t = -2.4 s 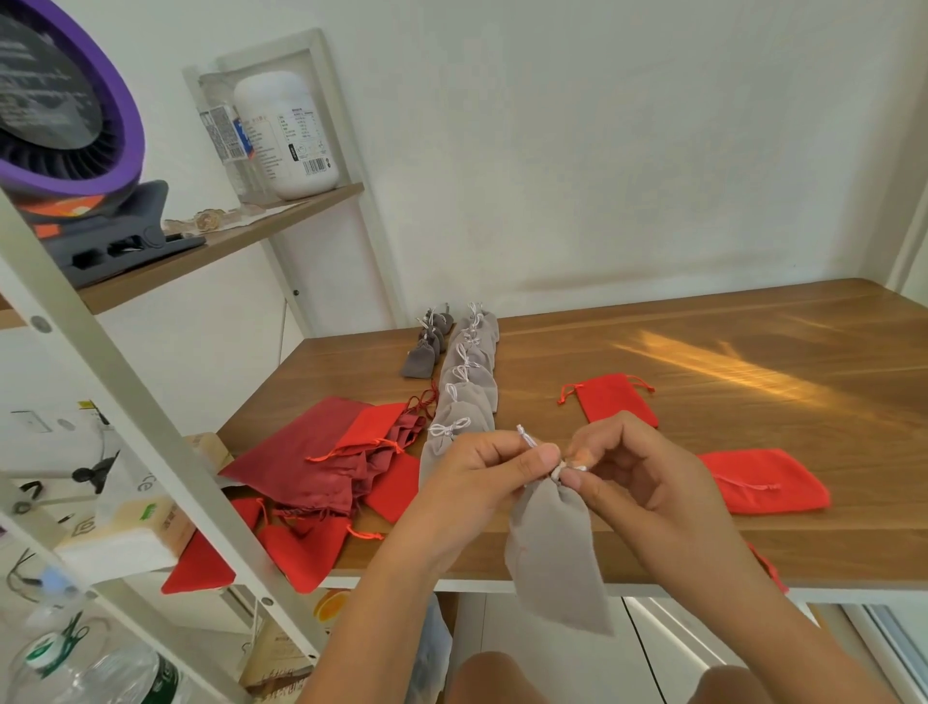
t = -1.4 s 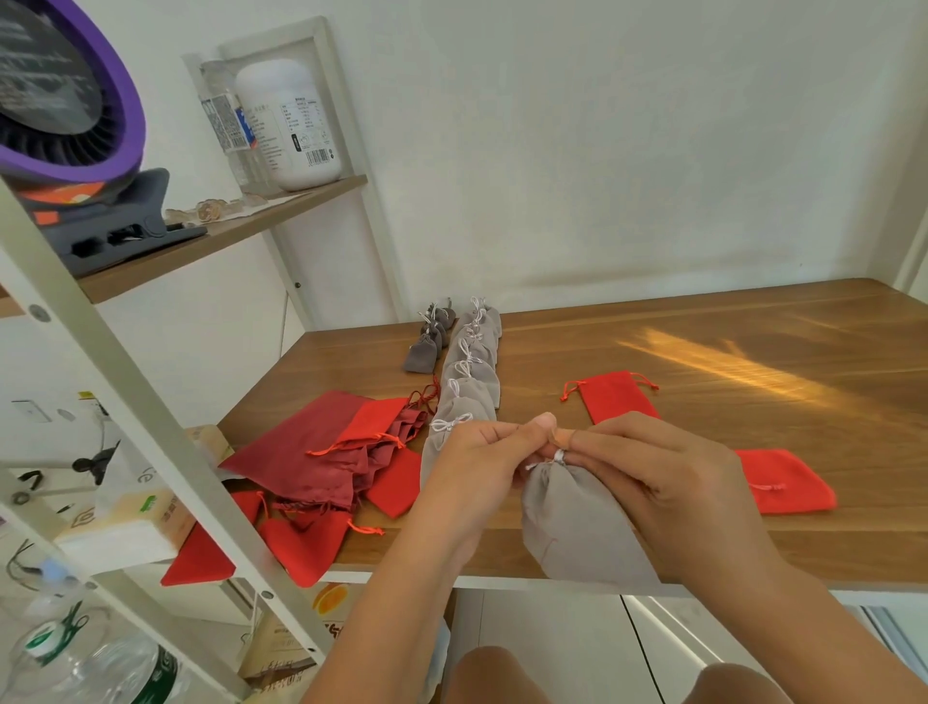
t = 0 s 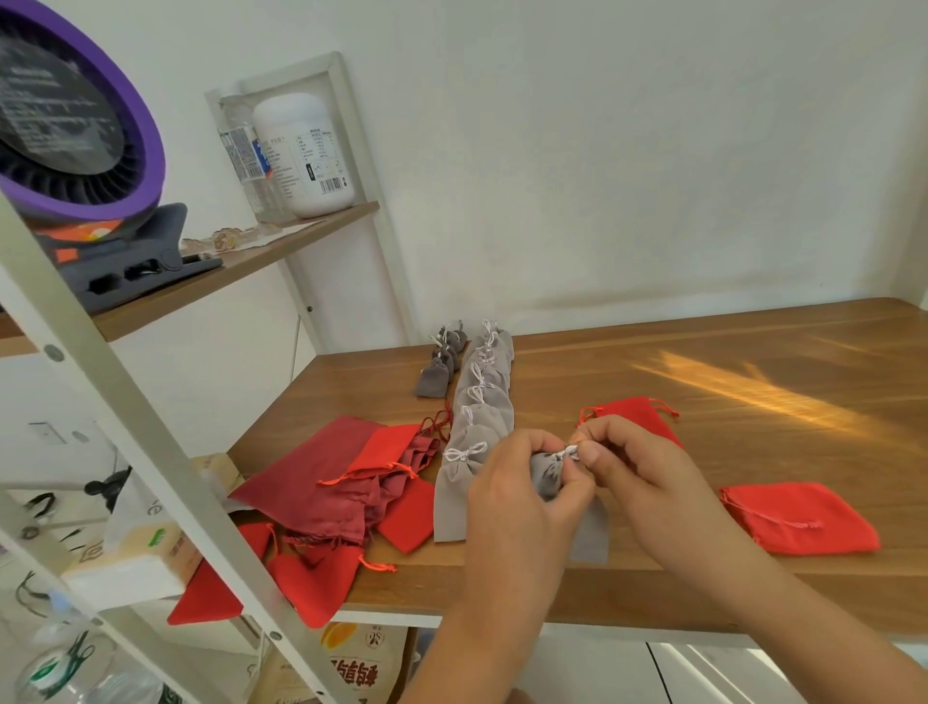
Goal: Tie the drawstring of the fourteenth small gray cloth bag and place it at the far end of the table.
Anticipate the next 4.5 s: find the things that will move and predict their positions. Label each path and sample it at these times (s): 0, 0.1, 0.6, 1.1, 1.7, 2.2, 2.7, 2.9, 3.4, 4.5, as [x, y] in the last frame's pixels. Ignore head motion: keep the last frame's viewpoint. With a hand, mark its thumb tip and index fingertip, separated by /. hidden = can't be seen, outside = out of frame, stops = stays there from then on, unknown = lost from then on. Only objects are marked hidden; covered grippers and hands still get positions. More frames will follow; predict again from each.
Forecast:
light gray drawstring pouch: [584, 515] [585, 520] [572, 519] [564, 512] [554, 514] [543, 538] [575, 546] [578, 543] [600, 520] [603, 554]
left hand: [580, 464]/[572, 458] [573, 464]/[571, 459] [575, 461]/[557, 451] [553, 449]/[563, 450] [554, 430]/[561, 431] [550, 436]/[557, 483] [598, 453]/[603, 484] [607, 454]/[599, 480] [580, 446]/[587, 480] [573, 461]/[582, 472]
right hand: [569, 445]/[566, 465] [564, 444]/[562, 468] [575, 450]/[569, 465] [560, 459]/[547, 450] [565, 483]/[548, 446] [585, 449]/[576, 460] [592, 432]/[578, 429] [588, 434]/[577, 434] [575, 472]/[567, 455] [573, 474]/[577, 459]

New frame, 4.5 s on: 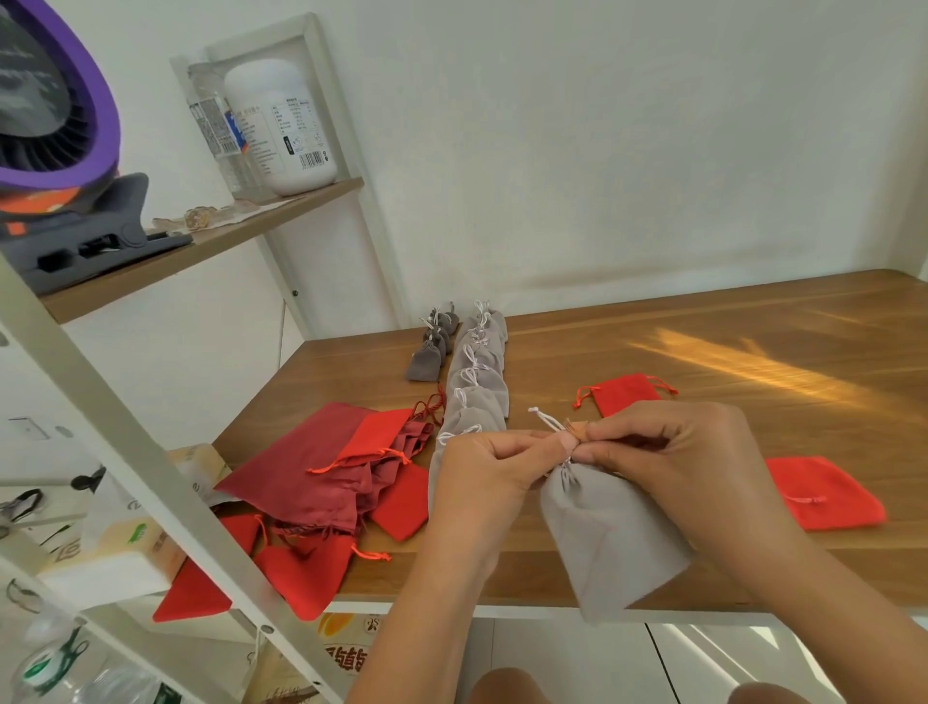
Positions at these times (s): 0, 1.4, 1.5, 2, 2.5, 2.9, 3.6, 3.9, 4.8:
light gray drawstring pouch: [606, 537] [610, 483] [604, 483] [606, 478] [584, 487] [570, 487] [550, 462] [549, 465] [536, 501]
left hand: [572, 441]/[583, 453] [602, 434]/[602, 420] [602, 428]/[598, 414] [601, 415]/[595, 424] [581, 439]/[583, 439] [567, 434]/[571, 432] [545, 420]/[547, 416] [558, 419]/[554, 411] [558, 446]/[561, 437]
right hand: [573, 455]/[577, 438] [604, 405]/[594, 394] [602, 400]/[595, 388] [596, 410]/[586, 418] [586, 420]/[571, 445] [571, 425]/[562, 453] [562, 417]/[550, 442] [569, 413]/[562, 447] [575, 452]/[562, 466]

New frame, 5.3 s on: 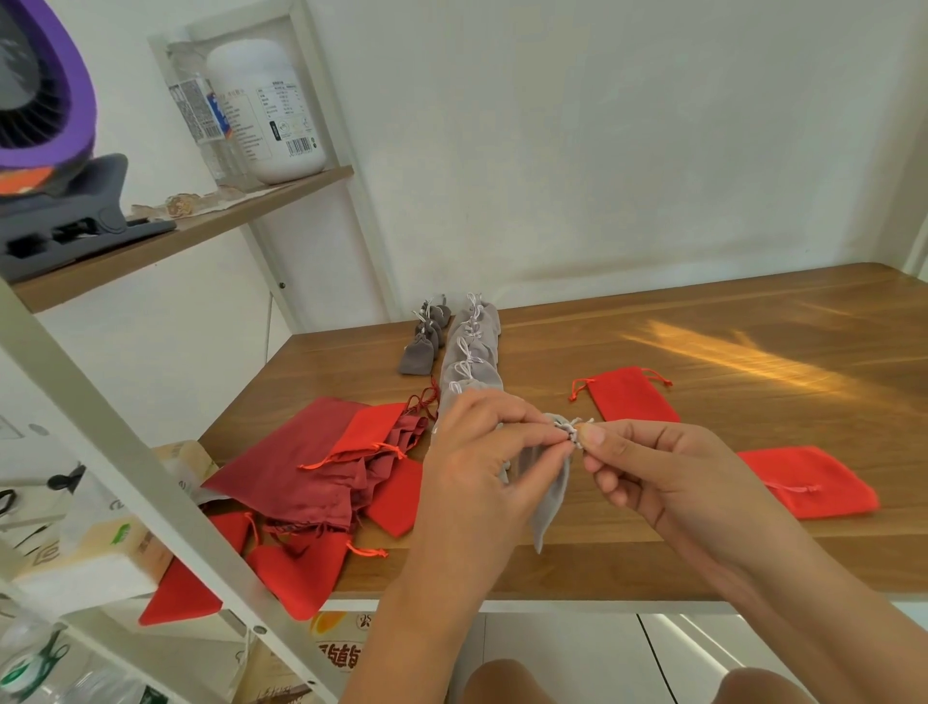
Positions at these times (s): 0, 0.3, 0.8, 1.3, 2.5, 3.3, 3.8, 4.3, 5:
light gray drawstring pouch: [550, 494] [572, 383] [551, 457] [548, 471] [544, 480] [531, 487] [584, 497] [586, 504] [578, 503]
left hand: [568, 436]/[564, 428] [554, 428]/[560, 420] [553, 426]/[556, 420] [548, 436]/[550, 427] [541, 439]/[534, 436] [530, 422]/[520, 427] [554, 476]/[545, 484] [562, 486]/[554, 490] [558, 492]/[548, 498]
right hand: [580, 438]/[569, 453] [572, 429]/[558, 440] [569, 420]/[558, 441] [564, 435]/[550, 453] [552, 432]/[545, 455] [544, 431]/[542, 431] [584, 467]/[585, 474] [584, 477]/[585, 479] [587, 463]/[587, 466]

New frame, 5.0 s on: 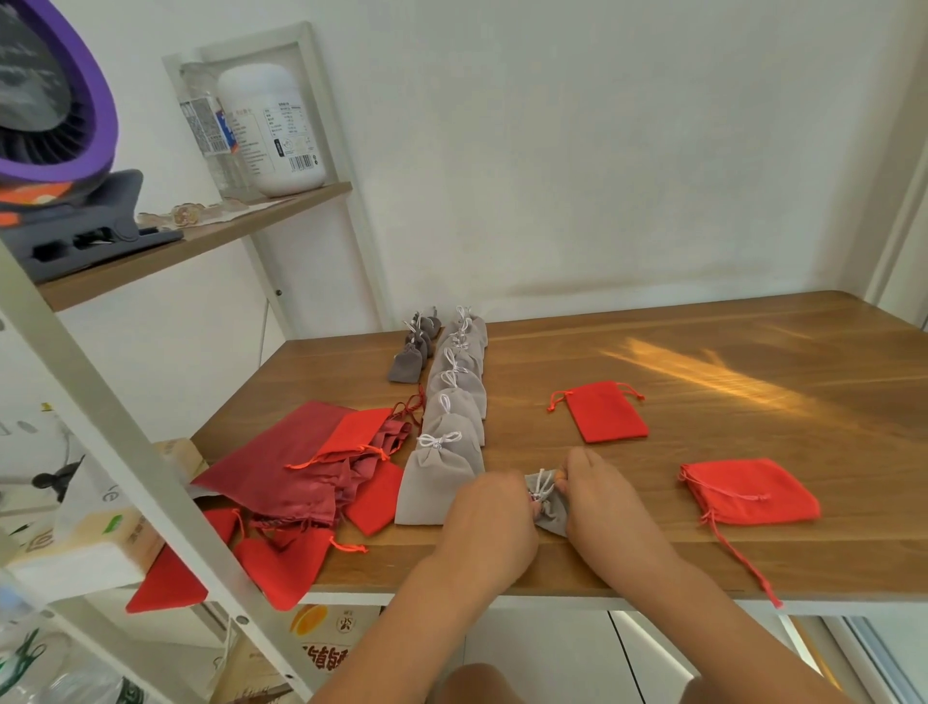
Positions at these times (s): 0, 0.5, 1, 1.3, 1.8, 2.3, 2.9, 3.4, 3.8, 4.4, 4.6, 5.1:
light gray drawstring pouch: [550, 507] [554, 500] [552, 499] [559, 504] [524, 502] [445, 519] [442, 488] [433, 459] [454, 435] [464, 413] [446, 415] [441, 515]
left hand: [531, 495]/[522, 501] [544, 477]/[535, 485] [534, 499]/[532, 512] [547, 498]/[541, 514] [481, 481]/[491, 470] [419, 498]/[430, 494] [420, 474]/[441, 464] [410, 445]/[434, 437] [454, 480]/[451, 420] [436, 424]/[458, 408] [416, 422]/[429, 406] [411, 525]/[425, 495]
right hand: [559, 469]/[558, 472] [558, 466]/[565, 470] [562, 469]/[565, 468] [563, 465]/[561, 470] [505, 434]/[503, 451] [492, 474]/[490, 470] [438, 495]/[427, 476] [449, 481]/[444, 487] [442, 460]/[482, 440] [475, 442]/[482, 458] [459, 525]/[472, 530] [554, 546]/[565, 514]

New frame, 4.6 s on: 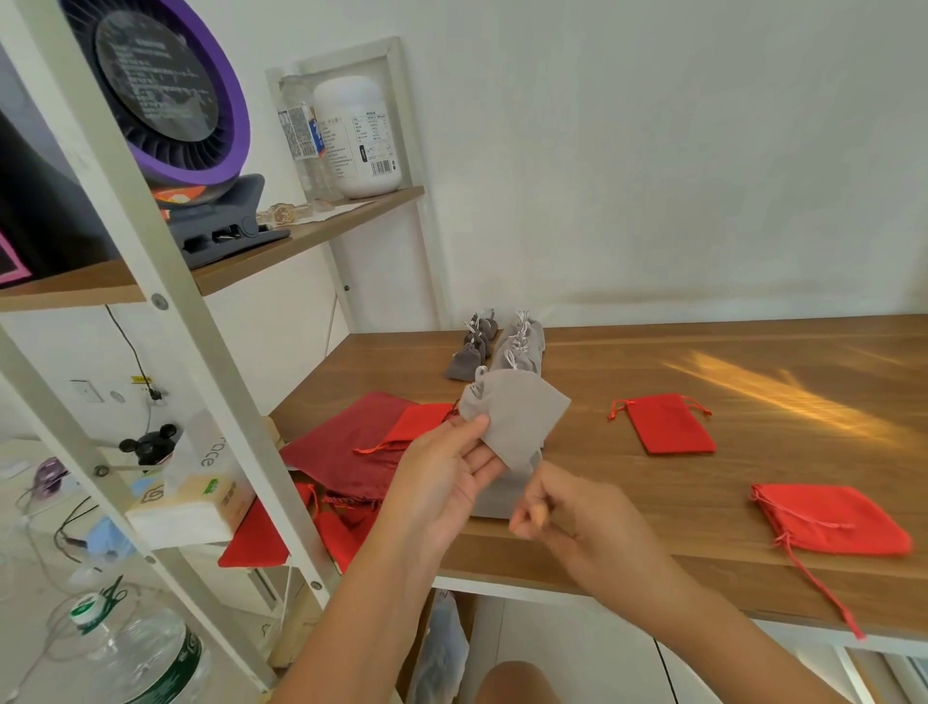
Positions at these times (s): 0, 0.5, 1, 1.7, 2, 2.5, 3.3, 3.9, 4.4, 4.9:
light gray drawstring pouch: [516, 414] [503, 511] stops
left hand: [489, 417]/[502, 404] [475, 516]/[489, 489] [459, 505]/[487, 489] [505, 593]/[508, 542] [488, 640]/[505, 615] [525, 594]/[525, 559] [484, 636]/[417, 642] [364, 630]/[375, 639] [504, 617]/[488, 556] [441, 656]/[428, 667]
right hand: [527, 520]/[544, 524] [617, 551]/[632, 520] [659, 557]/[620, 490] [550, 579]/[511, 525] [548, 557]/[505, 510] [546, 567]/[506, 514] [548, 579]/[510, 536] [545, 581]/[516, 539] [541, 578]/[513, 534] [549, 571]/[519, 527]

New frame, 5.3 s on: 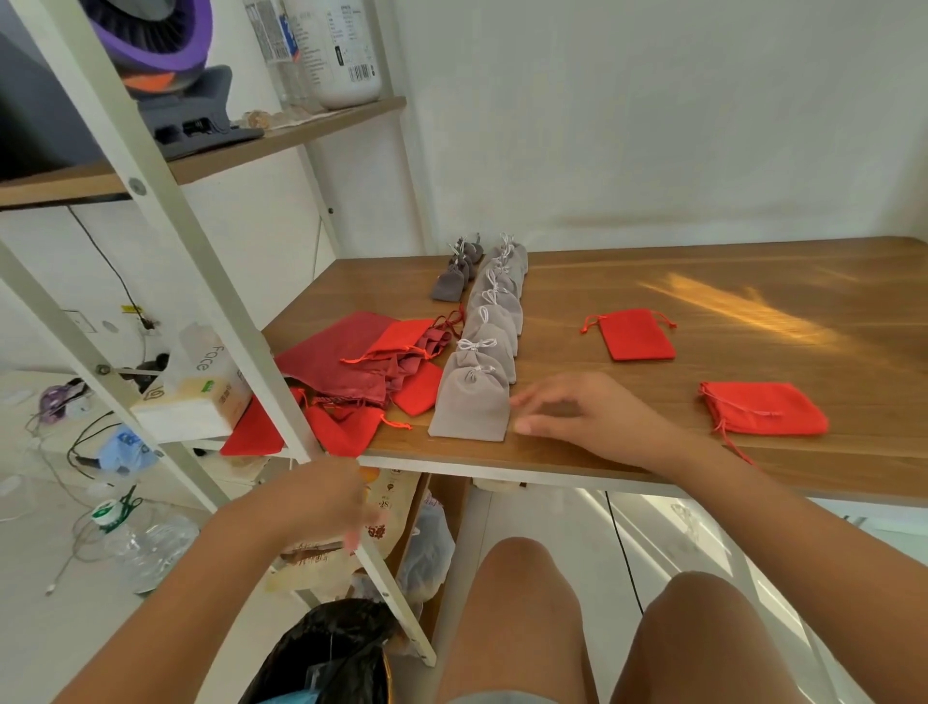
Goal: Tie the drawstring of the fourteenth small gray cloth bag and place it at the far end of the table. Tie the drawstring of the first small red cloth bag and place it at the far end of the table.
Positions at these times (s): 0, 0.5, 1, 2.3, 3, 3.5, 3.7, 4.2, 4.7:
small red drawstring pouch: [635, 335] [635, 335] [627, 338] [624, 347] [605, 291] [610, 404] [618, 423] [617, 436] [623, 439]
left hand: [379, 512]/[350, 542] [472, 407]/[432, 445] [552, 376]/[561, 361] [556, 345]/[555, 355] [538, 290]/[544, 304] [583, 360]/[594, 369] [602, 396]/[599, 368] [614, 404]/[625, 411] [632, 414]/[633, 419]
right hand: [515, 427]/[508, 424] [560, 416]/[551, 400] [631, 346]/[611, 332] [693, 295]/[697, 332] [710, 265]/[709, 281] [648, 405]/[651, 376] [639, 417]/[631, 406] [625, 416]/[622, 401] [623, 403]/[626, 399]

